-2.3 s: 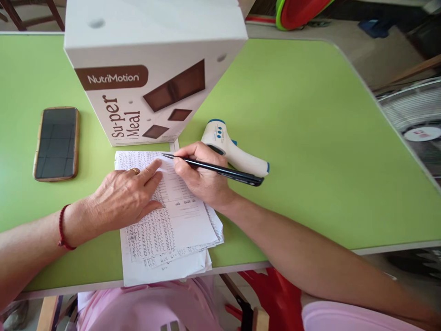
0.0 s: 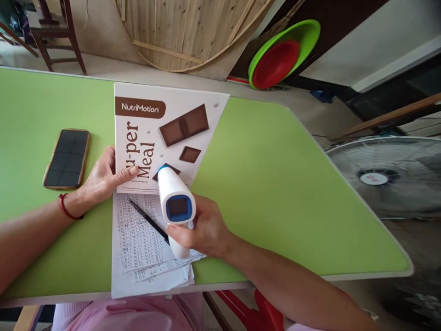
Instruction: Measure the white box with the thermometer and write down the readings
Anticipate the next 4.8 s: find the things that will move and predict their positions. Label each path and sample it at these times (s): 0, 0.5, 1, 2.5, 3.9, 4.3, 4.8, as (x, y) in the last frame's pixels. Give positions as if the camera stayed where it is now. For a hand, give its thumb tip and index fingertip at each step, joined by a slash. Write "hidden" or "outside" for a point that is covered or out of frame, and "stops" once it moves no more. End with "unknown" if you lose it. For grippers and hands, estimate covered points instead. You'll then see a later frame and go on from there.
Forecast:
white NutriMotion Super Meal box: (164, 136) (163, 137) (163, 136) (155, 125) (159, 124) (162, 120) (162, 120)
white and blue infrared thermometer: (176, 210) (174, 209) (177, 207) (209, 193) (210, 179) stops
black pen: (156, 226) (156, 226) (156, 226) (156, 226) (164, 226) (208, 219) (205, 193)
left hand: (140, 169)/(131, 152) (144, 175)/(136, 151) (144, 173)/(138, 154) (141, 166)/(133, 149) (135, 162)/(127, 130) (133, 164)/(118, 157) (148, 218)/(149, 195)
right hand: (166, 224)/(182, 222) (159, 223)/(171, 223) (162, 221)/(174, 222) (202, 200)/(217, 200) (161, 221)/(145, 217) (185, 212)/(174, 205) (172, 180)/(170, 179)

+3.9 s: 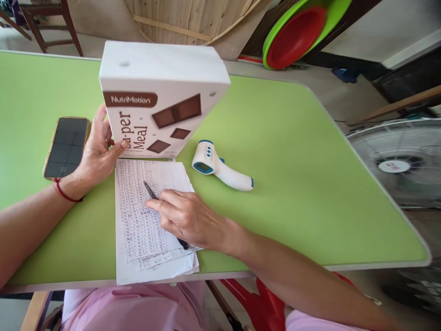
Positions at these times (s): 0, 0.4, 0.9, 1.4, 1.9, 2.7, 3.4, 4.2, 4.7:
black pen: (166, 215) (217, 206) (211, 179) (194, 180) (192, 181) (193, 181) (195, 180) stops
left hand: (134, 148)/(124, 112) (131, 150)/(115, 142) (149, 208)/(150, 184) (147, 209)/(149, 185) stops
right hand: (163, 210)/(146, 206) (189, 200)/(177, 193) (175, 168)/(172, 166) (165, 170)/(164, 171) (163, 169)/(162, 172) (165, 169)/(164, 172) (168, 169)/(166, 171) stops

